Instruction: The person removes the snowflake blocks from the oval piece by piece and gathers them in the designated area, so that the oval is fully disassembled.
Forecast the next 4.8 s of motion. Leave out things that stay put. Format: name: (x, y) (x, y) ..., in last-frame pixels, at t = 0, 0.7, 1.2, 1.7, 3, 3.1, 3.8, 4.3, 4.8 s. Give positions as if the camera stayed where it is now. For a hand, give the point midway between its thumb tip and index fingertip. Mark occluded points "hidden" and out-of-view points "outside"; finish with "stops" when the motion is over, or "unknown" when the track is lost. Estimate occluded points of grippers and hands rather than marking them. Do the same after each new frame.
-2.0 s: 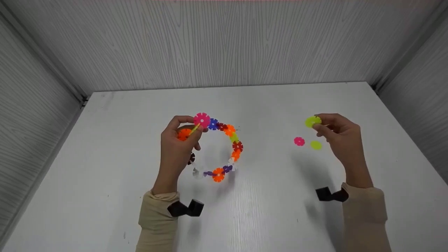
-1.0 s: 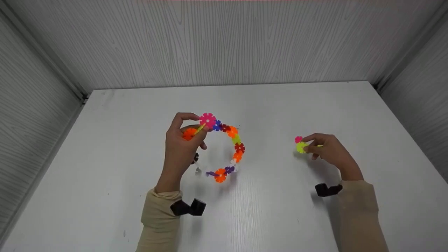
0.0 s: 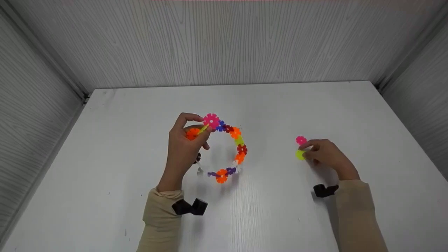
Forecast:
multicolored snowflake block chain: (218, 150) (225, 154) (242, 169) (249, 176) (260, 168) (261, 166) (248, 169) stops
pink snowflake block: (211, 122) (221, 126) (245, 140) (256, 148) (271, 142) (274, 139) (269, 143) stops
yellow snowflake block: (203, 129) (212, 133) (235, 145) (245, 152) (261, 146) (263, 143) (258, 142) stops
left hand: (205, 121) (214, 124) (237, 137) (249, 146) (253, 146) (253, 145) (247, 138) stops
right hand: (300, 149) (299, 135) (292, 129) (274, 140) (274, 139) (276, 137) (266, 137) stops

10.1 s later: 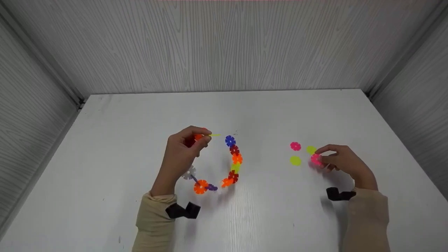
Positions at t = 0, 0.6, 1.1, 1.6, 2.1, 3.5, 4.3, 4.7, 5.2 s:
multicolored snowflake block chain: (213, 164) (213, 163) (213, 163) (212, 162) (214, 163) (249, 179) (247, 177) (247, 178) hidden
yellow snowflake block: (214, 135) (215, 135) (217, 135) (216, 135) (218, 135) (253, 151) (253, 150) (255, 150) hidden
left hand: (208, 133) (209, 133) (211, 133) (210, 133) (212, 133) (247, 148) stops
right hand: (315, 152) (311, 155) (311, 156) (316, 149) (314, 135) (257, 147) (254, 148) (253, 149) unknown

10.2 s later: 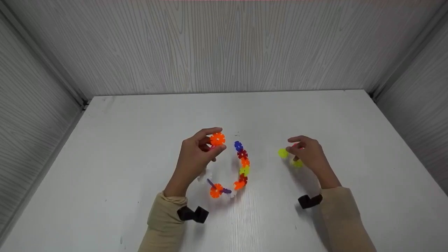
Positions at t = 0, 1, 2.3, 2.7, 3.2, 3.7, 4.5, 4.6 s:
multicolored snowflake block chain: (223, 166) (234, 174) (246, 183) (246, 176) (243, 171) (241, 172) (238, 177) (238, 177)
left hand: (221, 135) (234, 143) (250, 157) (246, 152) (242, 150) (244, 153) (244, 158) (244, 157)
right hand: (285, 141) (269, 140) (252, 157) (256, 153) (258, 148) (256, 148) (257, 151) (257, 151)

